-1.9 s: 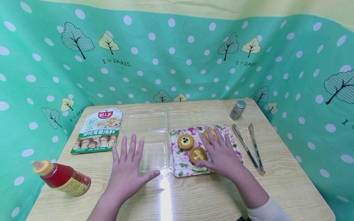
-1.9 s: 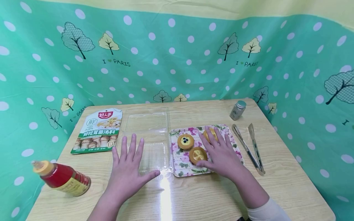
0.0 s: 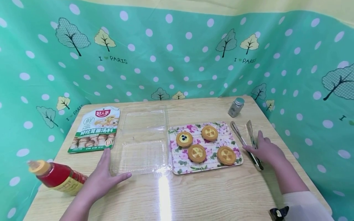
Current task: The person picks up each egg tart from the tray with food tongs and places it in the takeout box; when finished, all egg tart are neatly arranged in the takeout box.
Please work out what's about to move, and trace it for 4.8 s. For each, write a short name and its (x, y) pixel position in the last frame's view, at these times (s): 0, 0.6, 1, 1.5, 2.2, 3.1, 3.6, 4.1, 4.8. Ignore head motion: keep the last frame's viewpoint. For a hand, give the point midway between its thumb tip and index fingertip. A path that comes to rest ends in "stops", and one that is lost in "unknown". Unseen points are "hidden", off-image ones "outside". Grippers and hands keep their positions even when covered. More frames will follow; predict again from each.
metal food tongs: (248, 145) (248, 143) (249, 137) (251, 130) (243, 133) (229, 138) (225, 137) (224, 136) (224, 134)
right hand: (252, 139) (251, 147) (255, 144) (260, 138) (249, 138) (236, 143) (231, 141) (231, 141) (230, 138)

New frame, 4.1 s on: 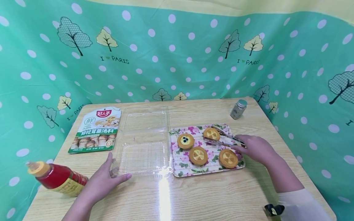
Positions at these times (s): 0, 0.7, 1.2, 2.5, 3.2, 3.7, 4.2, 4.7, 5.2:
metal food tongs: (227, 140) (227, 137) (221, 133) (179, 140) (161, 147) (153, 149) (145, 149) (143, 148) (142, 148)
egg tart with yellow fruit pieces: (211, 134) (211, 131) (204, 129) (161, 138) (146, 147) (139, 150) (132, 150) (130, 149) (129, 149)
right hand: (233, 144) (233, 141) (227, 137) (184, 143) (169, 150) (161, 152) (154, 152) (150, 152) (149, 152)

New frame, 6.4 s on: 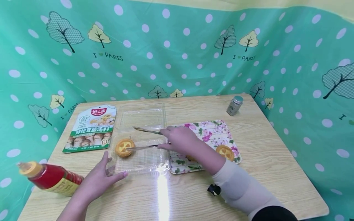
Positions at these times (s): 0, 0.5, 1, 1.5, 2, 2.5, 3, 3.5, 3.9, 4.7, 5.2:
metal food tongs: (152, 139) (174, 130) (190, 135) (196, 138) (198, 139) (198, 140) (197, 139) (196, 137) (192, 133) (176, 136) (163, 145)
egg tart with blueberries: (182, 137) (182, 137) (182, 137) (182, 137) (182, 137) (182, 137) (182, 137) (181, 135) (177, 130) (160, 136) (147, 146)
right hand: (156, 141) (181, 132) (197, 137) (203, 141) (204, 142) (205, 142) (203, 142) (203, 140) (201, 137) (185, 139) (172, 148)

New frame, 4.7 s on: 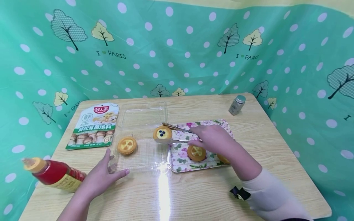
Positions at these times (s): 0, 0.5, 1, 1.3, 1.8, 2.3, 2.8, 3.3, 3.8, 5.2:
metal food tongs: (178, 135) (165, 144) (153, 149) (148, 152) (143, 155) (142, 155) (143, 155) (145, 153) (144, 153) (193, 136)
egg tart with blueberries: (162, 134) (149, 144) (138, 151) (133, 154) (128, 158) (127, 158) (129, 159) (131, 159) stops
right hand: (187, 138) (174, 146) (163, 152) (160, 155) (154, 158) (153, 158) (153, 158) (156, 156) (155, 153) (202, 139)

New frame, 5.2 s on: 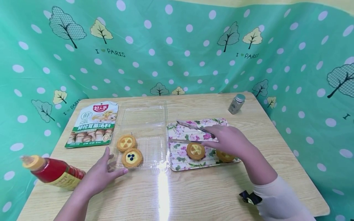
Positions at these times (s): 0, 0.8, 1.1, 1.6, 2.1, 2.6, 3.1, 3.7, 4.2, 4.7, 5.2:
metal food tongs: (192, 134) (207, 149) (210, 152) (210, 153) (209, 151) (204, 144) (191, 139) (172, 138) (163, 140) (159, 141) (156, 141)
egg tart with yellow fruit pieces: (195, 150) (195, 150) (195, 150) (195, 149) (194, 148) (189, 141) (175, 136) (156, 138) (148, 140) (146, 140) (145, 142)
right hand: (201, 138) (215, 153) (218, 155) (218, 157) (217, 158) (212, 148) (198, 142) (178, 140) (168, 141) (165, 143) (163, 146)

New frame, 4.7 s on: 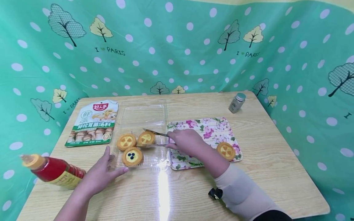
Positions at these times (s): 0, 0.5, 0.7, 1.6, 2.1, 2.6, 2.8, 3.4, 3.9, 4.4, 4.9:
metal food tongs: (159, 140) (156, 141) (157, 140) (176, 130) (196, 128) (217, 134) (224, 138) (238, 150) (243, 155) (241, 154) (232, 150)
egg tart with yellow fruit pieces: (226, 151) (226, 151) (226, 151) (226, 151) (226, 151) (226, 151) (226, 151) (226, 151) (226, 151) (227, 148) (220, 145)
right hand: (165, 142) (163, 145) (164, 145) (185, 132) (206, 130) (226, 138) (233, 143) (248, 156) (252, 162) (250, 161) (243, 156)

